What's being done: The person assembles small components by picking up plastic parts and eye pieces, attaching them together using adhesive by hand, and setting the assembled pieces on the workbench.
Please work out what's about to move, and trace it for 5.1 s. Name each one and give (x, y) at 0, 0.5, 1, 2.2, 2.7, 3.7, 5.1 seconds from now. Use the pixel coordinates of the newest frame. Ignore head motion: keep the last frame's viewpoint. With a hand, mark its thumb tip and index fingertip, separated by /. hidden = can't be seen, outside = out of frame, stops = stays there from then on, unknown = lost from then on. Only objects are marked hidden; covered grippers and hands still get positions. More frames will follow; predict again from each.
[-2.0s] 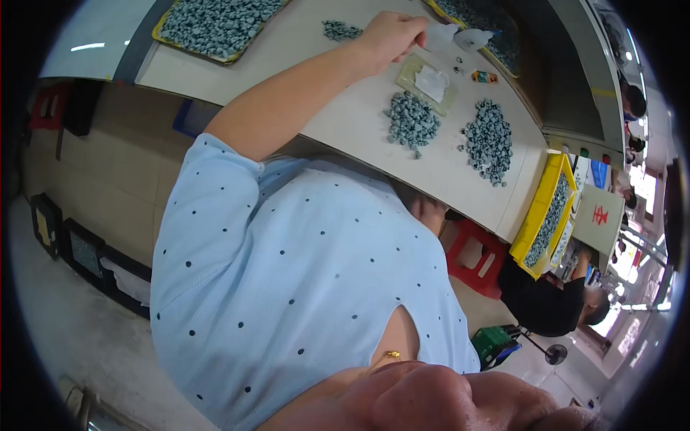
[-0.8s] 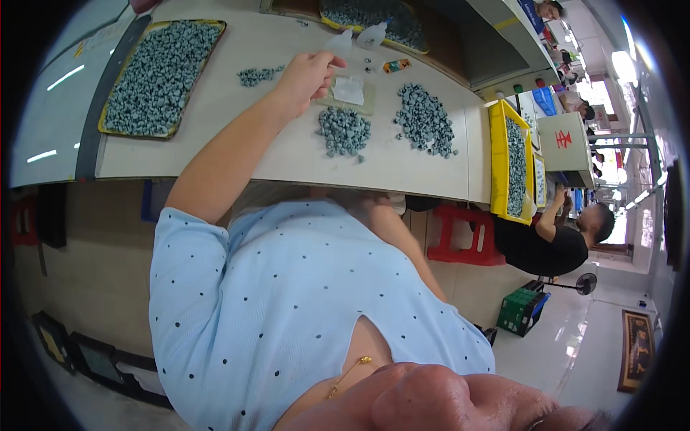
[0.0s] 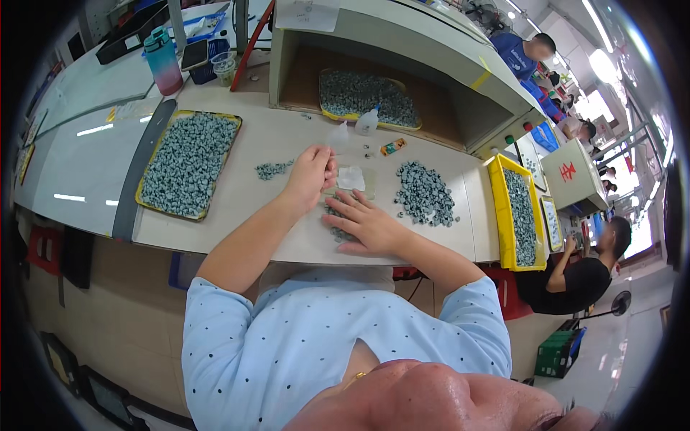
left hand: (328, 148)/(333, 154) (334, 158)/(339, 163) (337, 161)/(341, 165) (346, 166)/(347, 168) (356, 179)/(360, 179) (340, 161)/(343, 166) (345, 178)/(346, 184)
right hand: (341, 248)/(326, 216) (408, 221)/(431, 187) (389, 196)/(400, 173) (401, 181)/(398, 174) (382, 175)/(378, 165) (378, 174)/(374, 162) (381, 189)/(376, 178)

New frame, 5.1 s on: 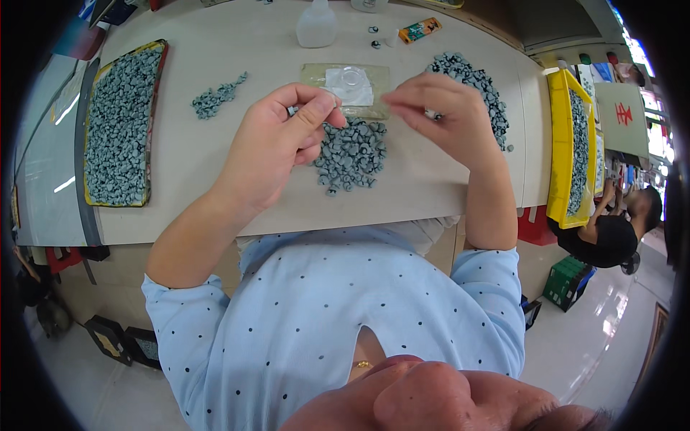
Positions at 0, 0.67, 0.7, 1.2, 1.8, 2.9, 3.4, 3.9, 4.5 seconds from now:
small grey-and-black plastic part: hidden hidden hidden (366, 128) (358, 125) (358, 77) (365, 95) (350, 110) (338, 118)
left hand: (328, 97)/(334, 104) (335, 111)/(342, 110) (336, 114)/(344, 112) (355, 131)/(368, 140) (350, 126)/(360, 128) (335, 111)/(342, 101) (328, 95)/(335, 119) (328, 99)/(331, 129) (324, 103)/(328, 131)
right hand: (402, 107)/(391, 89) (379, 158)/(356, 138) (379, 156)/(357, 135) (370, 134)/(373, 114) (373, 132)/(362, 117) (384, 100)/(365, 78) (373, 105)/(366, 99) (365, 121)/(355, 107) (353, 133)/(346, 119)

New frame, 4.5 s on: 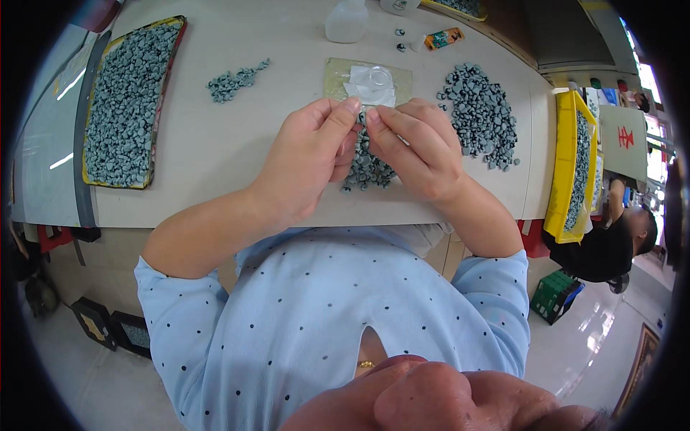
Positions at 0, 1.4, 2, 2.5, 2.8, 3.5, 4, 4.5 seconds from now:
small grey-and-black plastic part: hidden hidden (399, 120) (387, 126) (380, 117) (385, 80) (391, 82) (385, 104)
left hand: (351, 99)/(352, 128) (347, 107)/(357, 109) (376, 124)/(390, 135) (376, 124)/(389, 137) (370, 116)/(382, 126) (366, 113)/(365, 105) (368, 113)/(368, 106) (359, 98)/(367, 128)
right hand: (375, 133)/(373, 118) (446, 97)/(441, 86) (406, 118)/(407, 96) (385, 140)/(401, 124) (390, 130)/(392, 116) (401, 97)/(394, 81) (399, 94)/(398, 81) (392, 111)/(398, 105)

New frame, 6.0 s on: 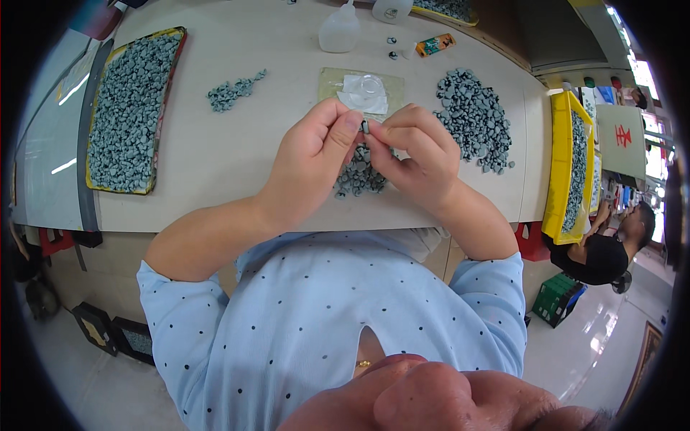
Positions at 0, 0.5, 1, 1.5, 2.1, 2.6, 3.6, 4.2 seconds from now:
right hand: (372, 134)/(377, 132) (373, 134)/(372, 123) (375, 133)/(370, 118) (374, 132)/(369, 117) (374, 133)/(367, 119) (376, 135)/(367, 123) (372, 137)/(369, 127) (383, 131)/(381, 118)

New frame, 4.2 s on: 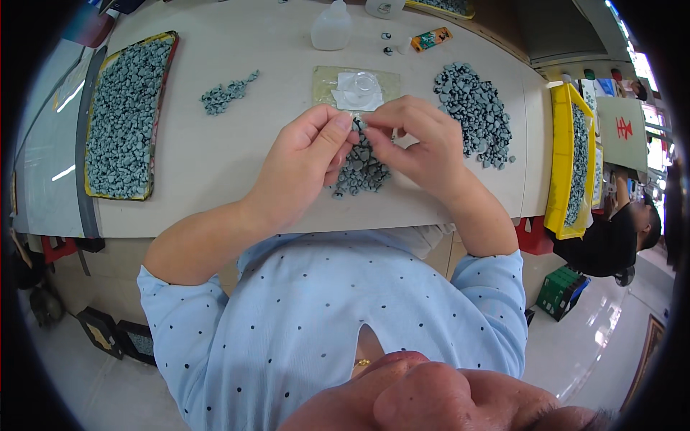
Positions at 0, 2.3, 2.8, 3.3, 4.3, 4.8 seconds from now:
left hand: (344, 116)/(351, 141) (347, 131)/(353, 142) (349, 131)/(353, 144) (350, 135)/(354, 148) (352, 139)/(358, 152) unknown
right hand: (379, 129)/(376, 116) (450, 101)/(447, 90) (443, 106)/(441, 94) (440, 124)/(439, 112) (442, 127)/(436, 117) (445, 115)/(442, 105)

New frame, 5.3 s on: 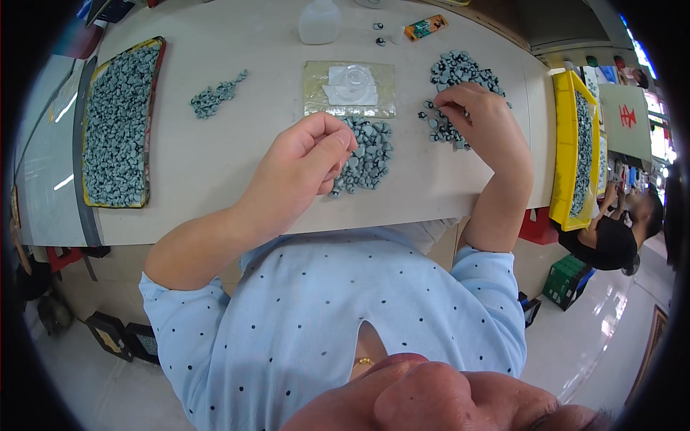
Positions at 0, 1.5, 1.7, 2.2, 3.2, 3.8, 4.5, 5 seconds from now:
handful of small grey plastic pieces: hidden (291, 152) (293, 148) (299, 152) (297, 127) (296, 146) (298, 158) (301, 161)
left hand: (346, 136)/(351, 150) (288, 92)/(307, 98) (294, 97)/(309, 93) (305, 104)/(323, 94) (329, 112)/(327, 109) (291, 96)/(308, 103) (308, 103)/(316, 107) (315, 108)/(321, 108)
right hand: (450, 106)/(444, 97) (440, 89)/(436, 77) (401, 117)/(394, 101) (389, 134)/(376, 119) (504, 84)/(506, 74) (487, 88)/(483, 78) (449, 103)/(446, 90) (421, 101)/(414, 84)

